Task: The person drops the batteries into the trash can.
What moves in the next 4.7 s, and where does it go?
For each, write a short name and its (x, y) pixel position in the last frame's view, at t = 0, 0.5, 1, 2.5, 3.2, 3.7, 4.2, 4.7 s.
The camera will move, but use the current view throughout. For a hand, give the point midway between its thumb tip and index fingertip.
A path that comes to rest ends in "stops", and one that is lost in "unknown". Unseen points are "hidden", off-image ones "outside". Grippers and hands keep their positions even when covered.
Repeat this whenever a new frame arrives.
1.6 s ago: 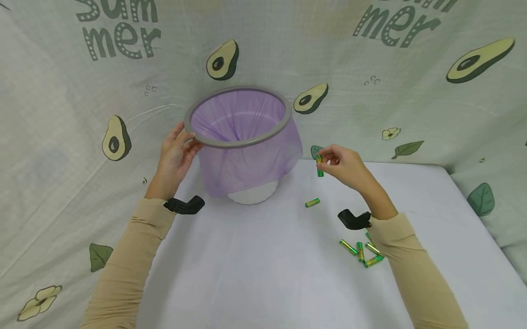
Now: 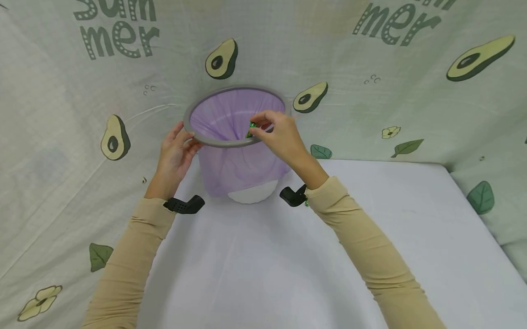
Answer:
right hand: (252, 124) (256, 127) (275, 133) (378, 209) (390, 242) (387, 253) stops

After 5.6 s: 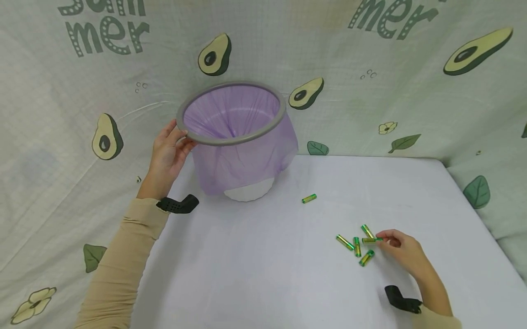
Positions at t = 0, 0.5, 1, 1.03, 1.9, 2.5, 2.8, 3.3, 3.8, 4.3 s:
green and gold battery: (372, 240) (357, 211) (332, 174) (329, 172) (270, 125) (249, 127) (248, 130) hidden hidden hidden
right hand: (382, 242) (368, 214) (342, 175) (340, 173) (277, 121) (254, 123) (252, 125) (256, 124) (270, 127) (306, 142)

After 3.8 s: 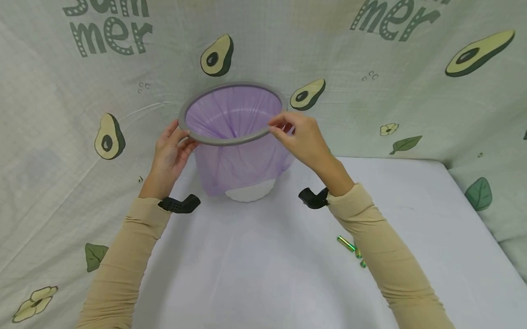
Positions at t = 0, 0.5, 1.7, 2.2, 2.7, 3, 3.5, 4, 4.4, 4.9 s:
right hand: (272, 127) (308, 143) (381, 197) (387, 222) (382, 237) (379, 240) (380, 242) (382, 240) (382, 233) (379, 226)

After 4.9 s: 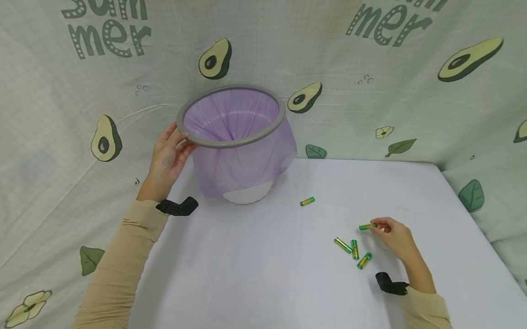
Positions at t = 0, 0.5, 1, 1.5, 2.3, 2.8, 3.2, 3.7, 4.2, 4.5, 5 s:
green and gold battery: (368, 227) (363, 206) (345, 182) (318, 162) (288, 125) (278, 117) (277, 115) hidden hidden hidden hidden
right hand: (376, 227) (371, 205) (351, 181) (323, 158) (292, 119) (281, 110) (281, 107) (279, 105) (288, 115) (297, 128) (316, 158)

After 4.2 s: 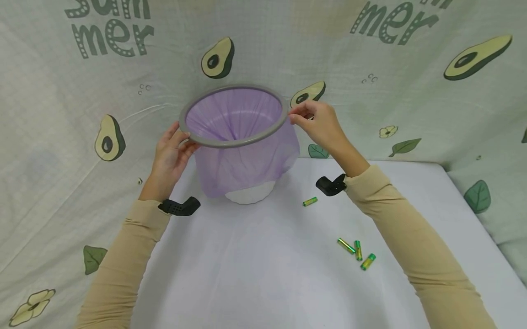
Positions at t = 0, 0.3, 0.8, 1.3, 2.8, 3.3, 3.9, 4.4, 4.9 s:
right hand: (291, 114) (300, 128) (319, 158) (338, 181) (379, 249) (376, 262) (374, 266) stops

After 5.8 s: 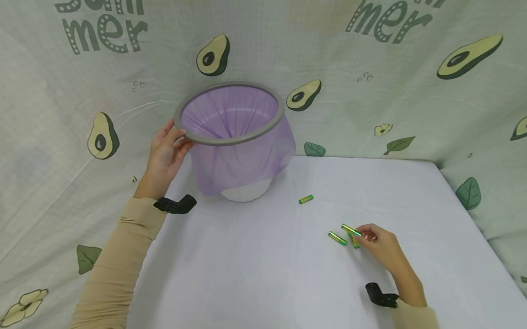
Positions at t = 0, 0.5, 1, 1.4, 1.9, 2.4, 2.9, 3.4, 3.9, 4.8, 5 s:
green and gold battery: (352, 230) (347, 212) (332, 183) (317, 164) (296, 141) (273, 124) (268, 120) (266, 118) hidden hidden hidden
right hand: (361, 237) (354, 212) (341, 181) (325, 161) (303, 136) (276, 118) (271, 112) (269, 112) (273, 114) (310, 138) (318, 147)

